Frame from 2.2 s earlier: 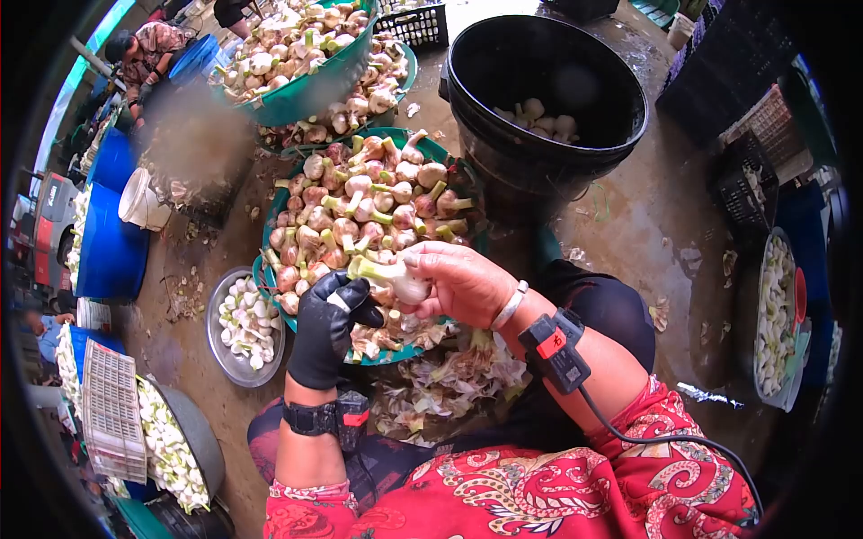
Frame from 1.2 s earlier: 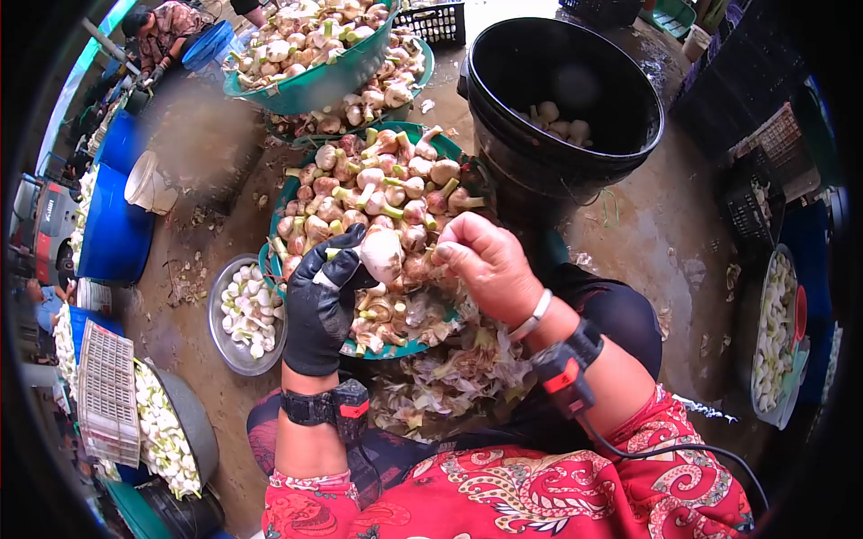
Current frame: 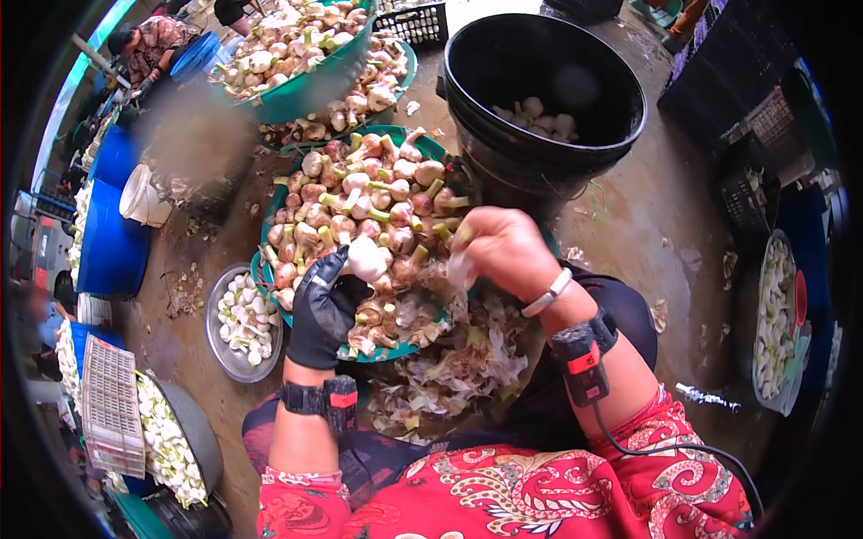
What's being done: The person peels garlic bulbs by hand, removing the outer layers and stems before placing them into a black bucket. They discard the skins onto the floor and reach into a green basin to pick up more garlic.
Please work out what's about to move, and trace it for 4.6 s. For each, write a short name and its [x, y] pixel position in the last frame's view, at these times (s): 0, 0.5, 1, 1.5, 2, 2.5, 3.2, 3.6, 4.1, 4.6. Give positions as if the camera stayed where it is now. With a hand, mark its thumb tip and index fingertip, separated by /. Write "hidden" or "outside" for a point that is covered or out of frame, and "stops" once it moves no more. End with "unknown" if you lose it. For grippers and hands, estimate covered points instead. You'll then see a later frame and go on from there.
white garlic bulb with green stem: [365, 259] [530, 120] hidden hidden hidden hidden hidden hidden hidden hidden
garlic bulb with purple patch: hidden hidden hidden hidden hidden [396, 277] [377, 261] [385, 255] [392, 268] [402, 274]
left hand: [341, 263]/[352, 246] [441, 283]/[432, 260] [480, 339]/[481, 324] [449, 323]/[447, 314] [407, 316]/[403, 297] [375, 285]/[380, 269] [351, 274]/[353, 247] [349, 272]/[355, 258] [358, 278]/[367, 262] [369, 291]/[374, 280]
right hand: [471, 253]/[463, 253] [468, 229]/[468, 219] [467, 229]/[466, 216] [462, 236]/[460, 224] [457, 244]/[453, 227] [437, 259]/[436, 240] [379, 291]/[366, 239] [386, 278]/[378, 232] [399, 238]/[380, 254] [408, 233]/[381, 257]

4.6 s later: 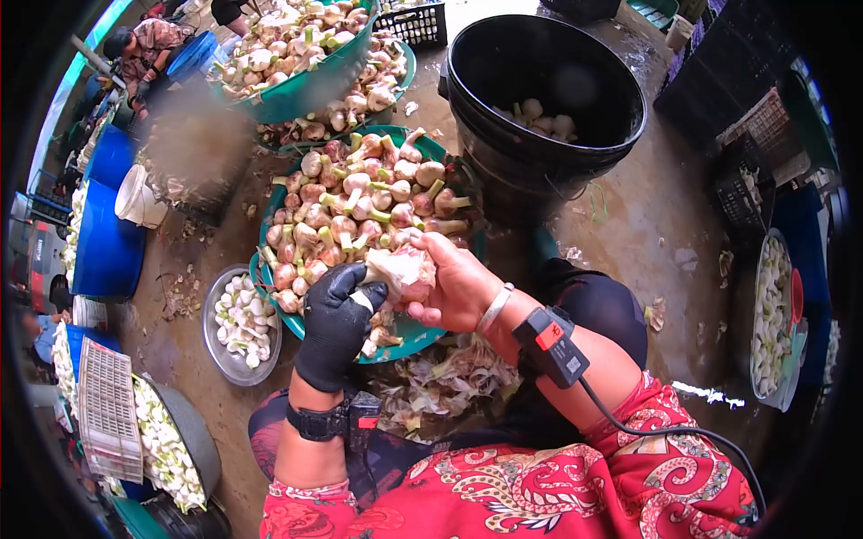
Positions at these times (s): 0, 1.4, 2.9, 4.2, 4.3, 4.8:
garlic bulb with purple patch: [410, 274] [406, 285] [402, 277] [399, 278] [405, 278] [414, 305]
left hand: [377, 291]/[381, 280] [398, 299]/[391, 251] [411, 304]/[392, 249] [397, 304]/[408, 248] [396, 297]/[409, 248] [435, 337]/[407, 255]
right hand: [416, 232]/[388, 256] [412, 310]/[388, 267] [418, 272]/[436, 268] [436, 246]/[435, 255] [430, 256]/[432, 260] [462, 290]/[455, 298]

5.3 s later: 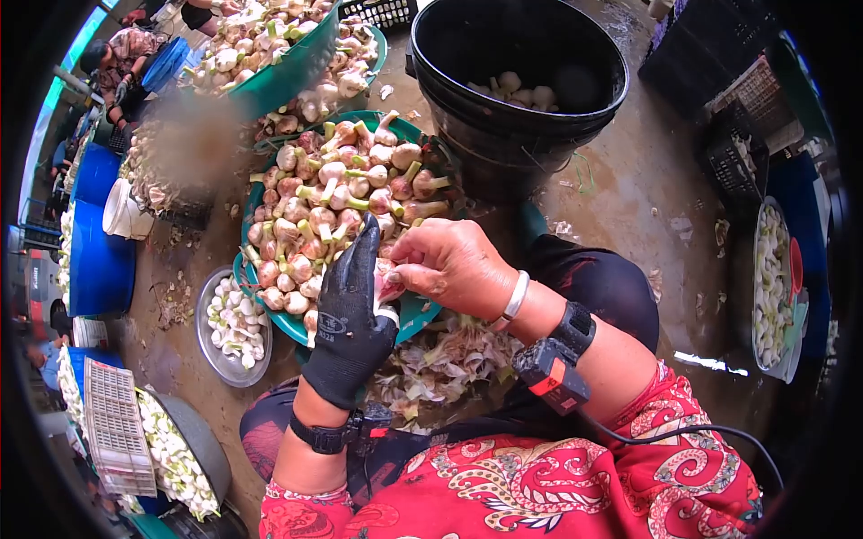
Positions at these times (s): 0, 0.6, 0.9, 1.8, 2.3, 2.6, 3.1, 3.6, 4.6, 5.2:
large brownish garlic bulb with thick stem: hidden hidden hidden hidden [430, 261] [407, 228] [398, 234] [372, 248] [326, 214] [418, 179]
left hand: [378, 299]/[373, 227] [408, 296]/[354, 215] [402, 294]/[364, 227] [433, 262]/[426, 244] [424, 254]/[431, 240] [379, 245]/[389, 224] [351, 274]/[356, 253] [339, 260]/[345, 242] [345, 277]/[350, 260] [400, 327]/[393, 302]
right hand: [399, 270]/[400, 259] [422, 277]/[415, 279] [407, 256]/[409, 253] [475, 188]/[469, 174] [456, 193]/[450, 181] [400, 234]/[408, 203] [397, 273]/[383, 204] [378, 284]/[366, 213] [375, 202]/[354, 207] [402, 195]/[414, 157]

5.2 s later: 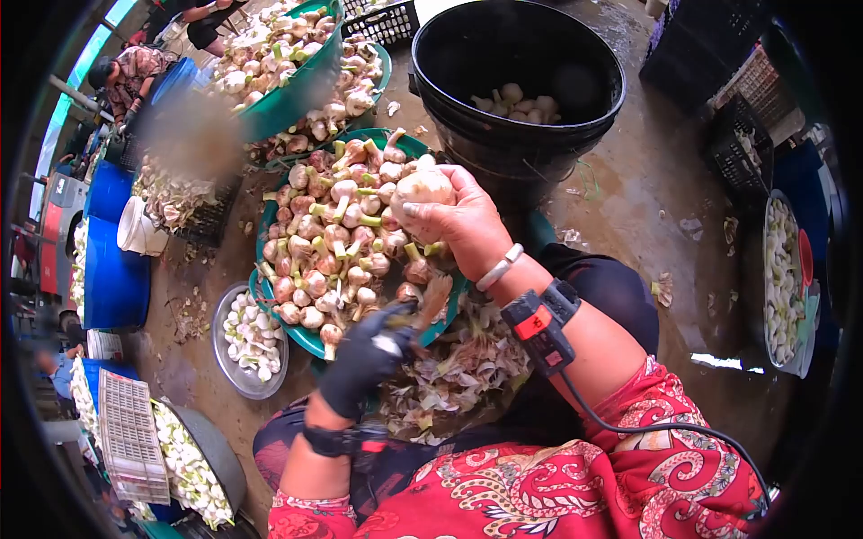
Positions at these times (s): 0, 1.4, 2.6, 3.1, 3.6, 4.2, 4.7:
large brownish garlic bulb with thick stem: [422, 197] [380, 262] [389, 287] [322, 273] [369, 285] [340, 280] [347, 273]
left hand: [409, 338]/[403, 314] [338, 275]/[348, 256] [349, 296]/[346, 260] [282, 277]/[290, 263] [351, 286]/[342, 265] [296, 270]/[307, 266] [322, 277]/[325, 263]
right hand: [407, 213]/[418, 176] [381, 242]/[370, 224] [383, 271]/[366, 263] [427, 360]/[423, 356] [389, 287]/[383, 276] [401, 296]/[395, 273] [390, 265]/[388, 259]

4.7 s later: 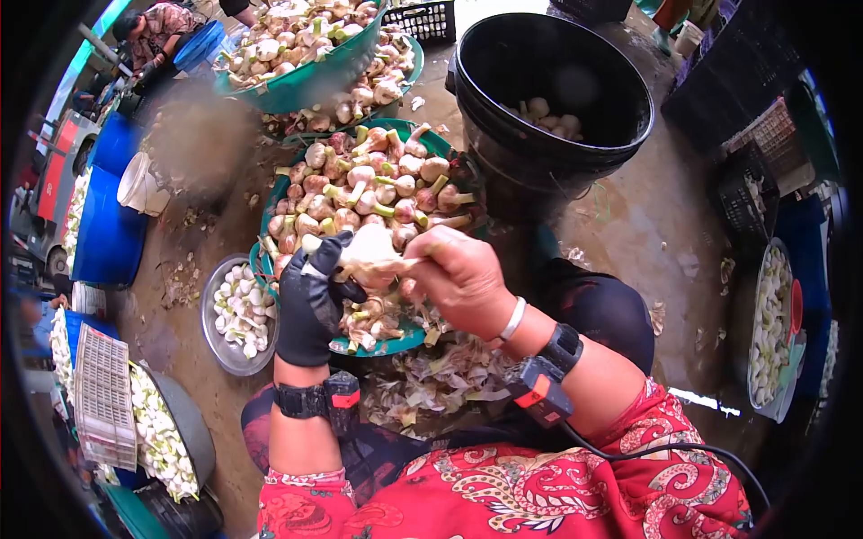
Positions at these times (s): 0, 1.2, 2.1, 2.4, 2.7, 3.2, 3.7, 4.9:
large brownish garlic bulb with thick stem: [372, 256] [582, 75] hidden hidden hidden hidden hidden hidden
pinkish garlic bulb with long green stem: hidden hidden [410, 262] [391, 264] [400, 259] [402, 278] [409, 276] [435, 306]
left hand: [344, 257]/[347, 243] [424, 227]/[419, 220] [370, 274]/[382, 246] [353, 267]/[362, 251] [359, 269]/[366, 251] [365, 284]/[373, 267] [376, 283]/[369, 245] [412, 317]/[413, 294]
right hand: [419, 254]/[420, 248] [456, 355]/[476, 341] [406, 293]/[394, 232] [378, 299]/[380, 236] [394, 250]/[385, 247] [400, 245]/[388, 268] [412, 237]/[385, 268] [443, 281]/[447, 278]

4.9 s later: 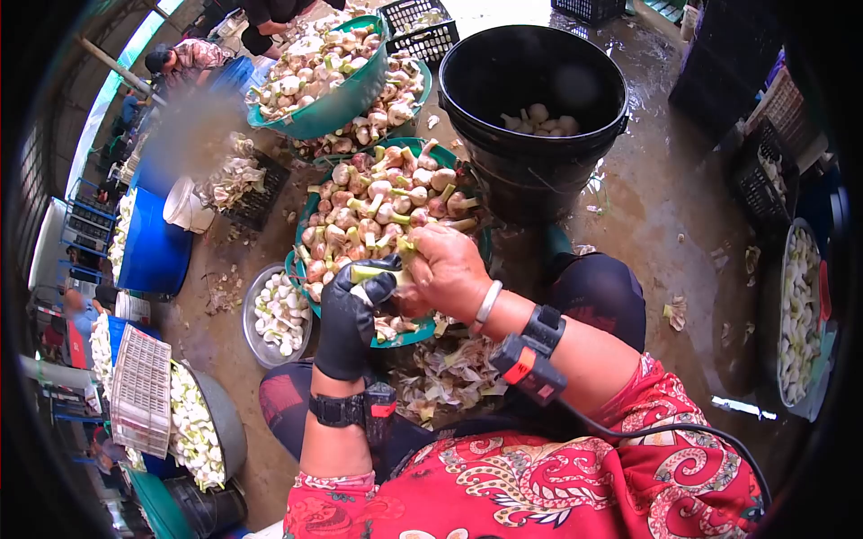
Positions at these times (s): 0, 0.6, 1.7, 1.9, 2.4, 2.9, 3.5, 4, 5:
pinkish garlic bulb with long green stem: [406, 276] [433, 257] [456, 46] hidden hidden hidden hidden hidden hidden
brown-skinned garlic bulb: hidden hidden hidden hidden hidden hidden [429, 240] [384, 248] [392, 249]
left hand: [384, 282]/[389, 267] [404, 271]/[407, 240] [440, 238]/[441, 226] [462, 288]/[449, 270] [483, 314]/[486, 303] [434, 290]/[429, 266] [410, 244]/[423, 231] [388, 263]/[379, 226] [402, 267]/[387, 227]
right hand: [413, 257]/[416, 254] [453, 277]/[442, 219] [509, 169]/[503, 173] [493, 176]/[488, 176] [484, 194]/[478, 194] [475, 202]/[471, 201] [453, 218]/[453, 208] [407, 237]/[403, 229] [416, 249]/[423, 248]

